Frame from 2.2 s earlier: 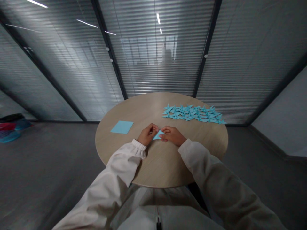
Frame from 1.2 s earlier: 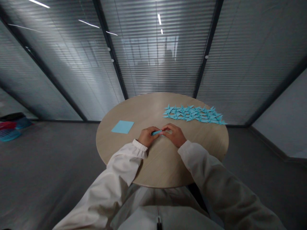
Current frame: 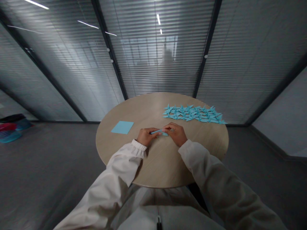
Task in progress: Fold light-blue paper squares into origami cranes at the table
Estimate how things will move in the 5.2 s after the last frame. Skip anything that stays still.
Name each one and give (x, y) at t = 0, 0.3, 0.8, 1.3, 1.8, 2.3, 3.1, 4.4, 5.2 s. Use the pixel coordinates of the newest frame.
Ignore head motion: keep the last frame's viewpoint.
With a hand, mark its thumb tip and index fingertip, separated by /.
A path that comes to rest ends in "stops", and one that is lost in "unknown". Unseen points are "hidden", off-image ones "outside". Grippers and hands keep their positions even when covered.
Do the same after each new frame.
right hand: (163, 129)/(163, 131) (164, 129)/(163, 129) (162, 133)/(161, 133) (162, 133)/(162, 133) (162, 134)/(163, 136) (161, 135)/(163, 138) (163, 130)/(165, 132) (161, 132)/(160, 132) (159, 136)/(162, 132)

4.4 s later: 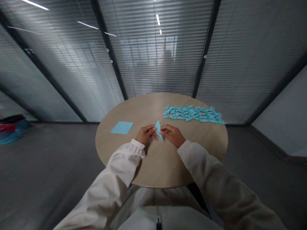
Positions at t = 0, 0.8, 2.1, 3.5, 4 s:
light-blue folded paper: (159, 130) (158, 133) (160, 127) (165, 120) (159, 124)
left hand: (158, 129)/(159, 129) (160, 130)/(163, 133) (155, 125)/(159, 126) (152, 123)/(150, 122) (159, 128)/(159, 127)
right hand: (161, 133)/(160, 132) (159, 136)/(161, 132) (165, 127)/(165, 128) (171, 123)/(170, 123) (161, 135)/(158, 132)

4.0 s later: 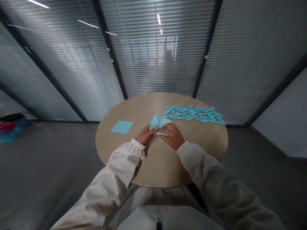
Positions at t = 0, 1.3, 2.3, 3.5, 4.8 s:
left hand: (159, 128)/(159, 127) (156, 127)/(159, 125) (157, 130)/(154, 121) (154, 126)/(152, 127) (155, 125)/(154, 127)
right hand: (161, 135)/(158, 132) (164, 129)/(167, 129) (163, 131)/(167, 123) (162, 133)/(166, 122) (162, 132)/(167, 121)

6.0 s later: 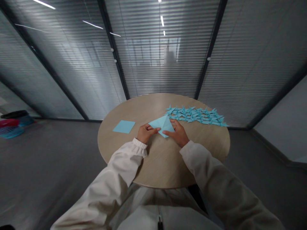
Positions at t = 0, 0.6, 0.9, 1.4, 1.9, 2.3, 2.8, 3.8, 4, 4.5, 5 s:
left hand: (160, 129)/(158, 127) (152, 123)/(151, 122) (157, 126)/(157, 125) (162, 131)/(160, 132) (165, 133)/(162, 137) (166, 135)/(165, 138) (167, 137)/(167, 141) (155, 124)/(154, 130) (154, 123)/(152, 130) (156, 123)/(155, 129) (161, 129)/(158, 135)
right hand: (163, 133)/(168, 122) (164, 132)/(168, 122) (165, 132)/(169, 122) (165, 132)/(168, 123) (165, 131)/(168, 122) (165, 131)/(168, 122) (165, 130)/(168, 122) (162, 137)/(163, 126) (161, 138)/(162, 128) (162, 137)/(162, 130) (164, 133)/(164, 130)

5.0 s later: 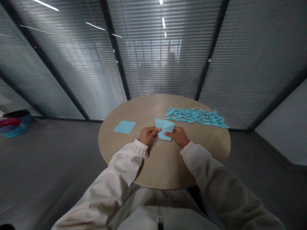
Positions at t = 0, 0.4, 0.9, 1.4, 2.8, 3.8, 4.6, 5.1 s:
light-blue folded paper: (165, 128) (165, 128) (163, 131) (163, 133) (160, 134) (160, 136) (161, 140) (161, 141)
left hand: (162, 130)/(159, 135) (163, 133)/(161, 136) (160, 128)/(160, 130) (160, 127)/(159, 132) (159, 126)/(160, 126) (161, 130)/(161, 126) (161, 129)/(161, 130) (162, 130)/(162, 129)
right hand: (164, 134)/(165, 130) (165, 133)/(165, 130) (167, 129)/(168, 129) (168, 129)/(166, 126) (166, 134)/(159, 133) (163, 134)/(163, 138) (162, 139)/(163, 142) (161, 141)/(163, 143)

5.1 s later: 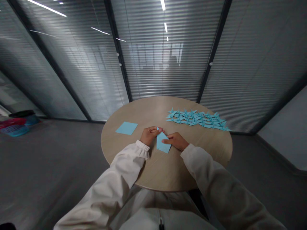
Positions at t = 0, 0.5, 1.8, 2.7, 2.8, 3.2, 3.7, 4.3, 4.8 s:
left hand: (164, 131)/(163, 130) (160, 128)/(162, 129) (164, 134)/(162, 134) (166, 138)/(163, 136) (165, 138)/(163, 135) (164, 136)/(161, 134) (163, 133)/(160, 132) (164, 136)/(161, 134) (162, 130)/(160, 133)
right hand: (162, 142)/(165, 144) (163, 142)/(166, 146) (163, 142)/(166, 146) (163, 140)/(168, 145) (163, 139)/(167, 145) (164, 139)/(165, 142) (165, 137)/(166, 141) stops

